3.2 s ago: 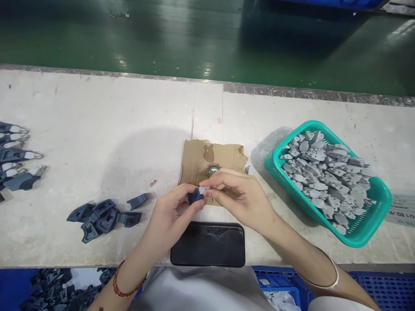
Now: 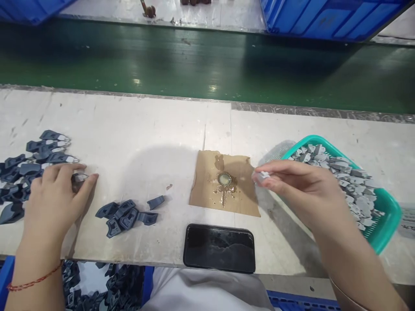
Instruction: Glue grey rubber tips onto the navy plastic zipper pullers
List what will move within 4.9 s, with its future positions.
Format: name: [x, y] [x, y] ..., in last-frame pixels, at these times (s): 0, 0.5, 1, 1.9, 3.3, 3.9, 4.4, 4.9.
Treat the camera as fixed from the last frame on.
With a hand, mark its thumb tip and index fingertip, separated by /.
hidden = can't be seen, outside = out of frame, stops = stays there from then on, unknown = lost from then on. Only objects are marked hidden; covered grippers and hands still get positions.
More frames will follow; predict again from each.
navy plastic zipper puller: [71, 182] [89, 170] stops
navy plastic zipper puller: [156, 202] [155, 202] [188, 201] [211, 198] [216, 205] [215, 211] [170, 205] [132, 195]
grey rubber tip: [261, 176] [239, 176] [234, 175] [231, 181] [225, 196] [224, 208] hidden hidden
left hand: [97, 175]/[88, 172] [163, 205]/[165, 196] [190, 196]/[195, 198] [213, 196]/[219, 204] [217, 195]/[215, 216] [216, 204]/[212, 222] [182, 201]/[163, 222] unknown
right hand: [256, 179]/[255, 175] [236, 170]/[237, 175] [230, 170]/[232, 172] [227, 170]/[236, 184] [222, 186]/[227, 205] [223, 205]/[228, 222] [298, 166]/[297, 169] [294, 165]/[294, 166]

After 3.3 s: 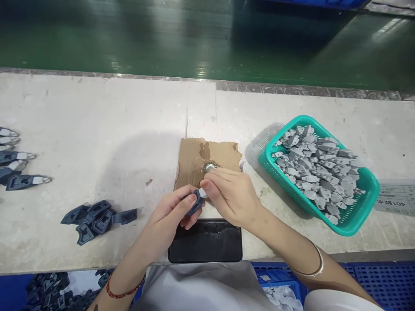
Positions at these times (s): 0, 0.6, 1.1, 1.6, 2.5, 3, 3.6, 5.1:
navy plastic zipper puller: [195, 202] [191, 211] [132, 211] [85, 203] [22, 191] stops
navy plastic zipper puller: [126, 216] [126, 216] [126, 216] [126, 216] [126, 216] [143, 209] [181, 198] [181, 197]
grey rubber tip: [203, 193] [199, 208] hidden hidden [45, 185] stops
grey rubber tip: hidden hidden hidden hidden [224, 164] [217, 166] [221, 152] [214, 176]
left hand: [199, 190]/[197, 212] [197, 200]/[194, 220] [157, 201]/[134, 227] unknown
right hand: [202, 180]/[210, 199] [200, 204]/[211, 219] [284, 151]/[284, 154] [281, 149]/[281, 151] [221, 155]/[227, 164] [216, 159]/[220, 168] [225, 145]/[224, 152] [211, 167]/[216, 179]

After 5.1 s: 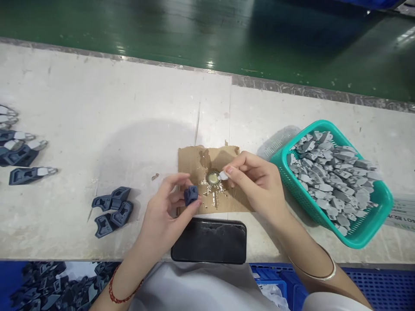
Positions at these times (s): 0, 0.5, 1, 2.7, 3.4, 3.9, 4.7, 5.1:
navy plastic zipper puller: [191, 195] [193, 197] [193, 198] hidden [25, 172] stops
navy plastic zipper puller: [121, 194] [121, 194] [121, 194] [121, 194] [121, 194] [118, 191] [192, 202] [191, 195]
grey rubber tip: [223, 175] [204, 189] [201, 190] hidden [50, 170] stops
grey rubber tip: hidden hidden hidden hidden [237, 169] [212, 178] [220, 174] [221, 188]
left hand: [196, 199]/[193, 188] [199, 199]/[204, 194] [200, 200]/[205, 196] unknown
right hand: [224, 166]/[228, 179] [205, 182]/[209, 193] [202, 186]/[205, 196] [285, 154]/[293, 163] [231, 159]/[244, 167] [211, 173]/[228, 185] [218, 166]/[233, 182] [215, 172]/[232, 189]

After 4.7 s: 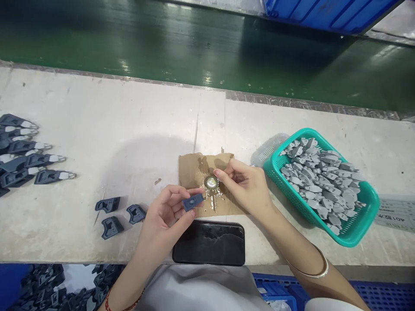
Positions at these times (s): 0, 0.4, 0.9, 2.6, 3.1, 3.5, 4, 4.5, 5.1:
navy plastic zipper puller: [193, 202] [191, 197] [198, 201] [191, 209] [132, 200] [88, 192] [37, 184] [33, 184] [33, 184]
navy plastic zipper puller: [108, 205] [108, 205] [108, 205] [108, 205] [108, 205] [108, 205] [108, 205] [106, 204] [160, 202]
grey rubber tip: [217, 177] [218, 188] [207, 192] [203, 204] [142, 191] [101, 182] [58, 173] [54, 181] [54, 181]
grey rubber tip: hidden hidden hidden hidden hidden hidden hidden [287, 154] [228, 173]
left hand: [196, 205]/[188, 202] [193, 202]/[199, 185] [194, 205]/[206, 184] [196, 210]/[198, 202] unknown
right hand: [216, 170]/[230, 185] [212, 174]/[228, 190] [202, 176]/[221, 194] [204, 193]/[206, 212] [284, 154]/[281, 163] [285, 161]/[281, 155] [282, 162]/[280, 164] [287, 159]/[282, 154] [226, 176]/[224, 170]

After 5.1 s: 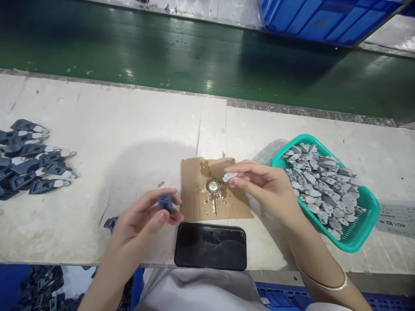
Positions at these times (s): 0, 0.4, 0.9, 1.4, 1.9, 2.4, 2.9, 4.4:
navy plastic zipper puller: [165, 204] [192, 200] [196, 200] [198, 198] [198, 198] [194, 204] stops
grey rubber tip: [230, 177] [229, 175] [229, 174] [222, 176] [215, 184] [223, 179] [217, 189] [208, 195]
left hand: [170, 203]/[176, 195] [197, 203]/[200, 194] [205, 205]/[200, 199] [198, 202]/[204, 196] [199, 200]/[205, 196] [200, 208]/[196, 201] [200, 203]/[204, 201] [200, 199]/[211, 203]
right hand: [227, 179]/[226, 174] [224, 180]/[221, 171] [225, 177]/[222, 171] [221, 175]/[219, 179] [217, 188]/[216, 195] [224, 177]/[224, 180] [221, 191]/[219, 190] [206, 197]/[203, 197]

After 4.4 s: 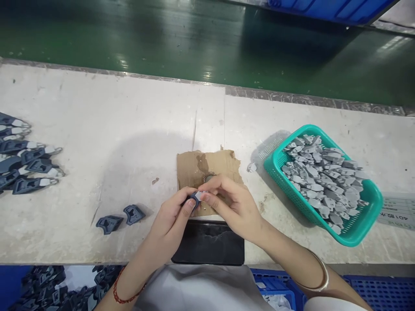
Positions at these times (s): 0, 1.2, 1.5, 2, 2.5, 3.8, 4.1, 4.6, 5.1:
navy plastic zipper puller: [192, 201] [208, 233] [152, 226] hidden hidden [50, 172] stops
navy plastic zipper puller: [134, 214] [134, 214] [134, 214] [134, 214] [134, 214] [134, 203] [159, 201] [189, 203] [194, 200]
grey rubber tip: [200, 196] [209, 214] hidden hidden hidden [72, 173] stops
grey rubber tip: hidden hidden hidden hidden [290, 152] [234, 171] [228, 173] [213, 181] [217, 180]
left hand: [195, 196]/[207, 200] [193, 192]/[205, 226] [167, 205]/[149, 237] unknown
right hand: [201, 194]/[199, 194] [192, 237]/[187, 196] [295, 152]/[284, 158] [281, 165]/[270, 169] [289, 153]/[288, 152] [233, 164]/[227, 170] [227, 167]/[225, 173] [214, 182]/[212, 189] [217, 179]/[216, 183]

